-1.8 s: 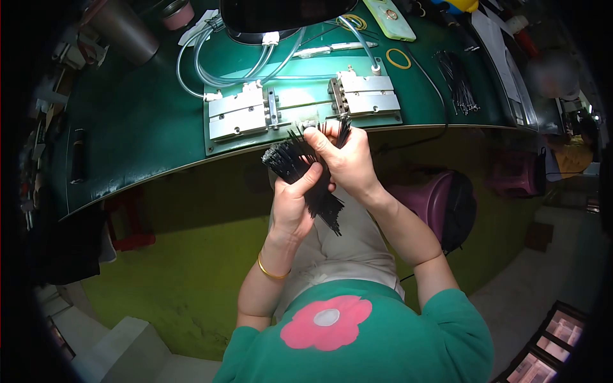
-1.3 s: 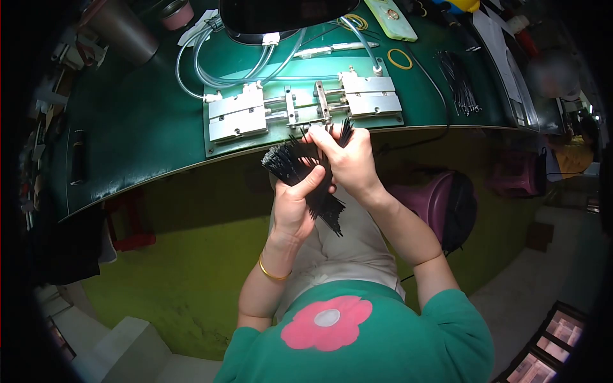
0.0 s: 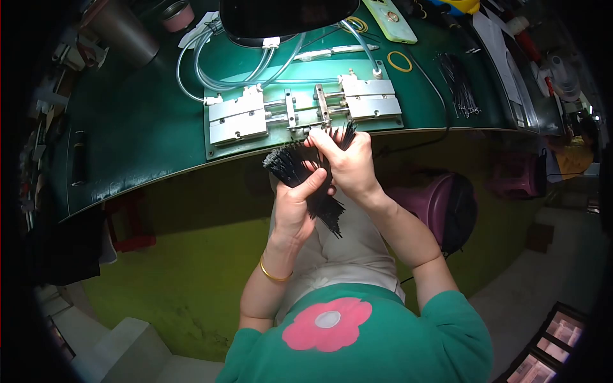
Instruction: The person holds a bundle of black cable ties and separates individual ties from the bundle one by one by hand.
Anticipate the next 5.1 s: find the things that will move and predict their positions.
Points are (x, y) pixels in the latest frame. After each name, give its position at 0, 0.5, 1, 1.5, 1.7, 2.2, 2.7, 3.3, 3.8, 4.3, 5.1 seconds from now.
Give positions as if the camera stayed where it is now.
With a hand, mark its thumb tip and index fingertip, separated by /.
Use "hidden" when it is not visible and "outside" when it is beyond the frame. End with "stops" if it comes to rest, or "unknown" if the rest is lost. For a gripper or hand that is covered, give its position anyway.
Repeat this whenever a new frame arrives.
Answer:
thick bundle of black cable ties: (301, 178) (300, 182) (300, 179) (302, 182) (300, 182) (301, 179) (301, 182) (300, 184) (299, 191) (302, 186) (346, 250)
thin bundle of black cable ties: (344, 143) (343, 148) (343, 143) (341, 145) (341, 147) (343, 141) (344, 146) (343, 143) (341, 151) (339, 143) (392, 225)
left hand: (322, 171)/(318, 166) (318, 171)/(316, 171) (321, 171)/(317, 168) (320, 170)/(317, 169) (321, 171)/(316, 172) (323, 169)/(317, 169) (323, 173)/(316, 171) (315, 174)/(316, 168) (318, 182)/(319, 175) (320, 176)/(322, 171) (360, 242)/(357, 230)
right hand: (315, 130)/(311, 144) (311, 140)/(309, 158) (314, 134)/(309, 144) (307, 143)/(307, 156) (311, 138)/(305, 150) (314, 133)/(309, 143) (312, 140)/(306, 152) (313, 133)/(312, 151) (313, 143)/(307, 155) (315, 135)/(306, 145) (370, 224)/(358, 228)

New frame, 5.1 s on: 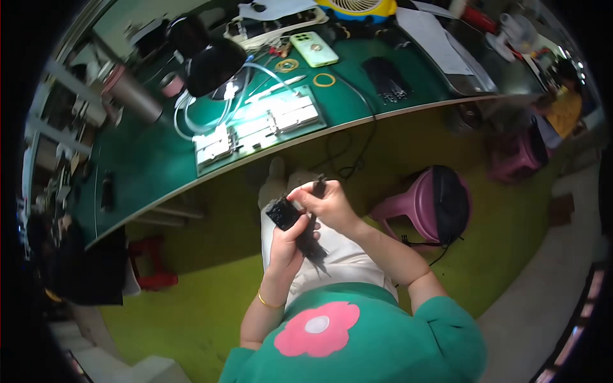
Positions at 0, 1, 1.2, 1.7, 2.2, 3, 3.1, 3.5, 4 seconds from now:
thick bundle of black cable ties: (293, 225) (274, 265) (270, 260) (265, 226) (251, 184) (255, 179) stops
thin bundle of black cable ties: (317, 193) (286, 237) (289, 233) (286, 190) (270, 149) stops
left hand: (301, 216)/(301, 209) (286, 258)/(287, 252) (281, 253)/(285, 248) (275, 217)/(280, 210) (263, 174)/(266, 172) (266, 167)/(268, 166) stops
right hand: (294, 193)/(291, 200) (268, 242)/(268, 248) (268, 236)/(268, 242) (264, 194)/(264, 202) (253, 151)/(252, 160) (254, 145)/(255, 154) stops

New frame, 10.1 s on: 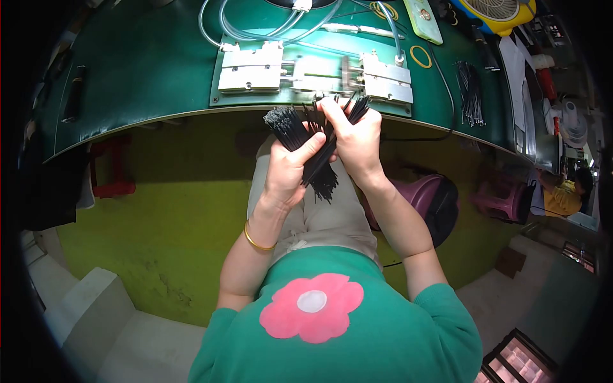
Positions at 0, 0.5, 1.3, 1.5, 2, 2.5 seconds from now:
thick bundle of black cable ties: (298, 142) (302, 143) (319, 252) (316, 261) (311, 272) (312, 269)
thin bundle of black cable ties: (354, 116) (355, 116) (395, 271) (396, 274) (402, 280) (403, 278)
left hand: (321, 134)/(325, 130) (322, 131)/(326, 124) (356, 260)/(360, 253) (359, 262)/(362, 254) (361, 269)/(355, 268) (360, 268)/(357, 268)
right hand: (327, 101)/(319, 109) (328, 107)/(321, 116) (369, 283)/(370, 287) (373, 269)/(370, 282) (381, 278)/(377, 294) (380, 278)/(381, 294)

